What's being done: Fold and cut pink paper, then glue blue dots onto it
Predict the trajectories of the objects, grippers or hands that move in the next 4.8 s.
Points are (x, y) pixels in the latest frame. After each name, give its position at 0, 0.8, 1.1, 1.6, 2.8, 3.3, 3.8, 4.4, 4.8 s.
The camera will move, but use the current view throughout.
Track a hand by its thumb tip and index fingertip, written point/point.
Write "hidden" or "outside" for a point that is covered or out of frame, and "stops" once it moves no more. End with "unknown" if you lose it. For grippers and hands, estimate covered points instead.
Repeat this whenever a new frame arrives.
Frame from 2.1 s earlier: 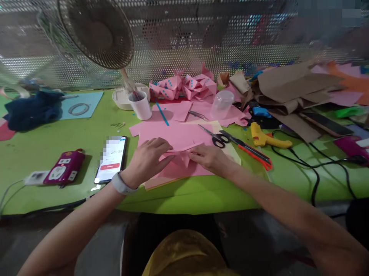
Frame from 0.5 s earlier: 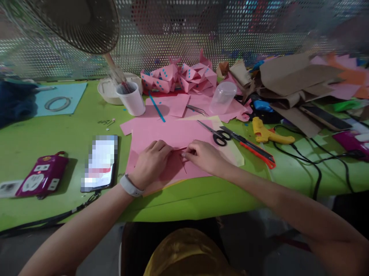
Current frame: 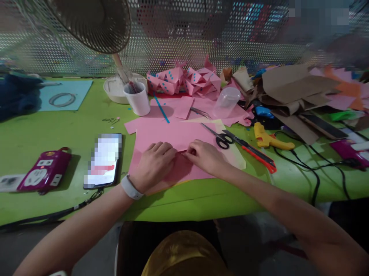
left hand: (174, 157)/(176, 156) (181, 170)/(181, 168) (183, 171)/(181, 167) (184, 169)/(184, 165) (191, 175)/(182, 168) (192, 174)/(184, 166) stops
right hand: (185, 153)/(189, 156) (183, 149)/(188, 154) (195, 144)/(192, 147) (196, 176)/(189, 160) (193, 174)/(188, 155) stops

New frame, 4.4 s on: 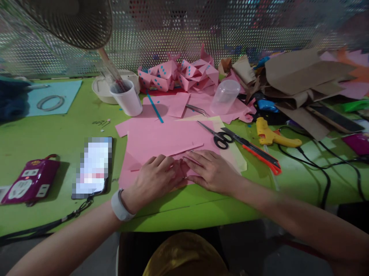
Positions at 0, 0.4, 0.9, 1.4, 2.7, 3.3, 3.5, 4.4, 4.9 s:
left hand: (185, 179)/(179, 169) (185, 179)/(180, 170) (186, 180)/(182, 169) (188, 181)/(177, 173) (184, 180)/(176, 171) (184, 180)/(176, 172) (183, 181)/(176, 175) (185, 165)/(168, 177) (172, 183)/(172, 157)
right hand: (188, 179)/(183, 160) (188, 178)/(184, 160) (188, 178)/(184, 160) (188, 178)/(184, 160) (182, 164)/(194, 168) (189, 164)/(199, 165) (184, 168)/(198, 166) (185, 168)/(197, 166) (184, 177)/(199, 181)

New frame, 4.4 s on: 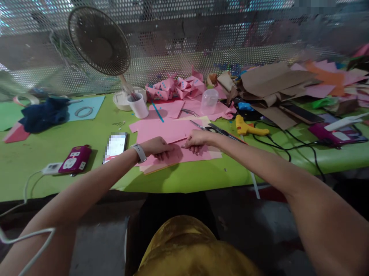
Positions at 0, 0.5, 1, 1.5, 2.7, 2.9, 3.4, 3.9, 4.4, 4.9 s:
folded pink paper piece: (178, 148) (175, 148) (169, 149) (169, 149) (173, 146) stops
left hand: (178, 147)/(166, 155) (169, 161)/(170, 143) (170, 162)/(169, 143) (168, 160)/(171, 154) stops
right hand: (178, 150)/(188, 150) (178, 158)/(189, 160) (170, 151)/(171, 150) (170, 148)/(173, 147) (176, 142)/(174, 143) (177, 144)/(176, 145) (176, 145)/(177, 147) (176, 146)/(177, 147) (175, 147)/(178, 149) (175, 150)/(178, 151)

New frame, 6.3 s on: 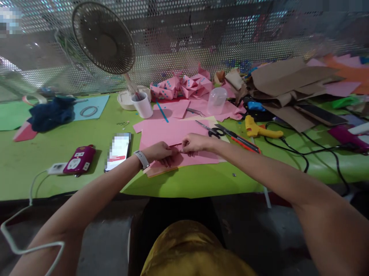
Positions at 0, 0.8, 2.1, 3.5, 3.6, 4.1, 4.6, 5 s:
left hand: (184, 154)/(173, 162) (164, 149)/(168, 146) (168, 156)/(172, 155) (180, 161)/(179, 156) (180, 160)/(178, 157) (178, 158)/(180, 153) (181, 162)/(182, 152) (182, 163)/(185, 154)
right hand: (182, 153)/(185, 153) (188, 151)/(188, 150) (188, 149)/(182, 146) (187, 148)/(185, 149) (186, 147)/(185, 148) (186, 146)/(184, 148) (188, 144)/(184, 145) (189, 147)/(185, 148)

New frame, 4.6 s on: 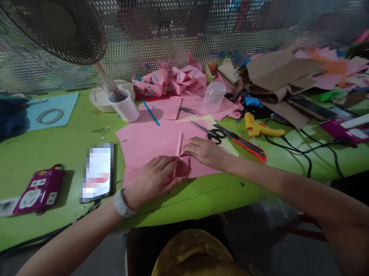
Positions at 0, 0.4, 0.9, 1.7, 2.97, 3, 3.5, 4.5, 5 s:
right hand: (187, 153)/(182, 155) (189, 157)/(184, 158) (192, 155)/(184, 157) (190, 157)/(183, 160) (183, 153)/(188, 155) (184, 153)/(188, 155) (186, 152)/(189, 154) (190, 149)/(188, 150) (187, 150)/(187, 149)

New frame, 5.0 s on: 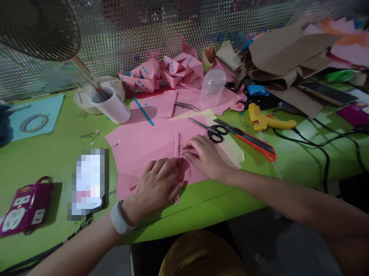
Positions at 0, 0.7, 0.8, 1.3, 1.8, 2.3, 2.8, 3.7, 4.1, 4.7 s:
folded pink paper piece: (179, 163) (178, 162) (178, 161) (179, 161) (179, 160) (177, 161) (177, 163) (180, 166) (177, 170) (175, 172)
left hand: (183, 182)/(184, 165) (184, 181)/(183, 167) (184, 181)/(183, 167) (184, 182)/(183, 168) (184, 182)/(183, 167) (187, 161)/(177, 160) (186, 164)/(181, 160) (178, 193)/(185, 175) (183, 207)/(181, 174) (178, 203)/(182, 181)
right hand: (185, 152)/(185, 151) (186, 153)/(184, 150) (185, 156)/(183, 149) (190, 156)/(183, 150) (186, 155)/(183, 150) (187, 154)/(182, 148) (187, 155)/(183, 149) (188, 160)/(191, 157) (184, 171)/(182, 163) (181, 168)/(181, 166)

